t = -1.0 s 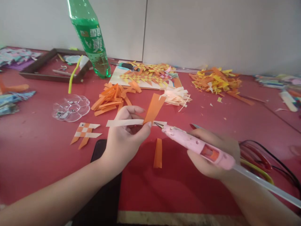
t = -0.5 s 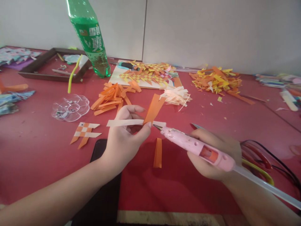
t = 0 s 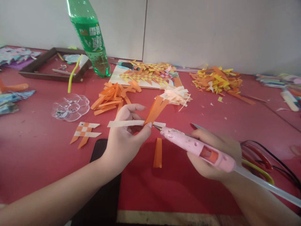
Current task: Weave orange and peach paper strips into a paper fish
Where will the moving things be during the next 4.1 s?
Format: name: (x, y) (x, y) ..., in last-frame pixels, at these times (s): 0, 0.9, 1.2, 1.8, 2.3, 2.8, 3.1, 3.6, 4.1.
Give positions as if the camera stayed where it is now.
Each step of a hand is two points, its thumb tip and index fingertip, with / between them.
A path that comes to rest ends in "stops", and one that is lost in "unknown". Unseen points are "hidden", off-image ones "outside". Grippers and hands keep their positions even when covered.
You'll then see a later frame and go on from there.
pink hot glue gun: (201, 149) (205, 114) (196, 115) (196, 121) stops
orange and peach paper weaving: (151, 117) (146, 110) (142, 108) (143, 109) (145, 109) (147, 112) (152, 117) (160, 126) (165, 135)
folded orange paper strip: (158, 153) (158, 153) (158, 153) (158, 153) (160, 154) (161, 154) (165, 148) (187, 145) (182, 147)
left hand: (149, 124)/(144, 112) (148, 116)/(138, 107) (144, 114)/(139, 110) (145, 114)/(140, 111) (147, 115)/(142, 112) (150, 117)/(145, 114) (152, 122)/(147, 120) (159, 132)/(154, 123) (163, 137)/(159, 129)
right hand: (194, 142)/(194, 147) (196, 122)/(200, 124) (197, 120)/(211, 135) (182, 134)/(181, 132) (165, 155)/(157, 156) (165, 152)/(168, 155) (170, 147)/(169, 149) (179, 142)/(181, 135) (173, 144)/(175, 145)

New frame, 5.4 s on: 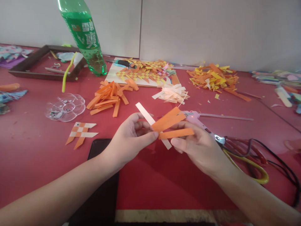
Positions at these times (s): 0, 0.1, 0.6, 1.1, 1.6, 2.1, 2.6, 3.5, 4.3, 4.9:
orange and peach paper weaving: (162, 125) (163, 126) (165, 131) (165, 131) (166, 131) (171, 127) (172, 139) (172, 154) (173, 156) (171, 157)
folded orange paper strip: (177, 134) (178, 134) (178, 132) (177, 131) (177, 131) (179, 127) hidden hidden hidden hidden
left hand: (160, 132)/(153, 120) (161, 133)/(154, 121) (161, 135)/(155, 123) (164, 139)/(157, 126) (164, 139)/(156, 128) (150, 130)/(144, 125) (162, 139)/(168, 143) (167, 148)/(167, 133) (170, 148)/(162, 138) (169, 149)/(164, 138)
right hand: (171, 139)/(170, 132) (171, 136)/(173, 135) (170, 134)/(170, 128) (170, 134)/(172, 120) (170, 135)/(175, 121) (175, 129)/(175, 119) (180, 133)/(181, 120) (175, 147)/(174, 151) (173, 144)/(174, 151) (174, 144)/(177, 154)

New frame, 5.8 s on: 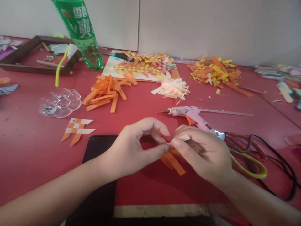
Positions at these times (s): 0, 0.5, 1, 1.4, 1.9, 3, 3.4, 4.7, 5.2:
orange and peach paper weaving: (171, 156) (171, 153) (171, 150) (169, 147) (166, 143) (171, 138) (174, 147) (173, 141) (179, 138)
left hand: (171, 147)/(166, 139) (170, 143)/(162, 138) (171, 139)/(168, 146) (167, 134)/(163, 141) (165, 131)/(162, 144) (166, 132)/(162, 135) (168, 137)/(162, 144) (164, 137)/(160, 126) (165, 136)/(160, 129)
right hand: (174, 140)/(178, 152) (173, 141)/(173, 148) (172, 137)/(173, 147) (171, 139)/(172, 149) (169, 142)/(173, 152) (172, 133)/(174, 145) (174, 135)/(174, 139) (178, 137)/(181, 141) (181, 143)/(185, 149)

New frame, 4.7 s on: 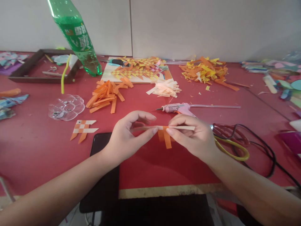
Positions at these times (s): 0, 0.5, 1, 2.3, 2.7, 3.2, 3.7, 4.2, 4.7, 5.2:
orange and peach paper weaving: (164, 132) (168, 129) (166, 131) (164, 133) (163, 135) (161, 134) (162, 128) (161, 127) (155, 132) (156, 132)
left hand: (156, 129)/(153, 120) (157, 128)/(153, 123) (161, 133)/(162, 126) (160, 129)/(156, 132) (160, 130)/(157, 133) (158, 128)/(155, 134) (156, 123)/(152, 116) (149, 123)/(147, 117) (145, 129)/(151, 128) (148, 134)/(154, 132)
right hand: (168, 128)/(170, 132) (170, 133)/(172, 136) (171, 137)/(172, 140) (176, 122)/(180, 112) (173, 125)/(178, 116) (174, 122)/(178, 114) (166, 126)/(171, 110) (169, 124)/(173, 123) (162, 135)/(154, 137) (175, 89)/(169, 91)

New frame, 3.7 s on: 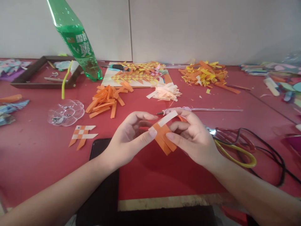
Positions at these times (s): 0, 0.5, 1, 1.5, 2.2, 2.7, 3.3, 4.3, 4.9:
orange and peach paper weaving: (163, 134) (162, 132) (156, 137) (157, 138) (159, 136) (159, 136) (157, 127) (156, 128) (159, 134)
loose peach paper strips: hidden hidden hidden hidden (170, 91) (187, 93) (183, 136) (150, 149) (150, 149)
left hand: (156, 129)/(153, 121) (150, 128)/(147, 122) (146, 134)/(151, 134) (149, 140)/(155, 137) (145, 137)/(152, 133) (152, 136)/(145, 130) (151, 134)/(150, 127) (155, 128)/(152, 130) (156, 128)/(155, 134)
right hand: (167, 132)/(171, 114) (170, 129)/(174, 129) (163, 141)/(155, 143) (176, 94)/(170, 95) (174, 92)/(170, 93) (182, 81)/(185, 82) (178, 127)/(179, 129) (172, 128)/(174, 119) (163, 134)/(167, 142)

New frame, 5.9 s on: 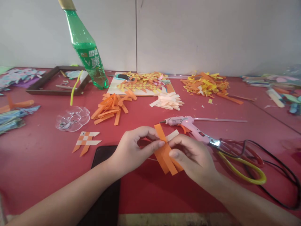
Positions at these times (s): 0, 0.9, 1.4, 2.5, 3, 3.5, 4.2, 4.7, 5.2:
orange and peach paper weaving: (165, 151) (165, 151) (163, 141) (166, 133) (164, 134) (162, 136) (160, 133) (161, 131) (166, 134)
left hand: (164, 141)/(159, 143) (166, 147)/(163, 135) (163, 140)/(160, 132) (161, 137)/(156, 134) (164, 142)/(156, 139) (164, 144)/(161, 139) (162, 138)/(156, 144) (164, 140)/(160, 139) (162, 137)/(158, 128)
right hand: (166, 150)/(169, 153) (166, 141)/(167, 149) (163, 149)/(164, 141) (174, 133)/(182, 125) (179, 134)/(177, 134) (177, 139)/(179, 140) (166, 153)/(160, 155) (171, 142)/(172, 143) (168, 143)/(166, 146)

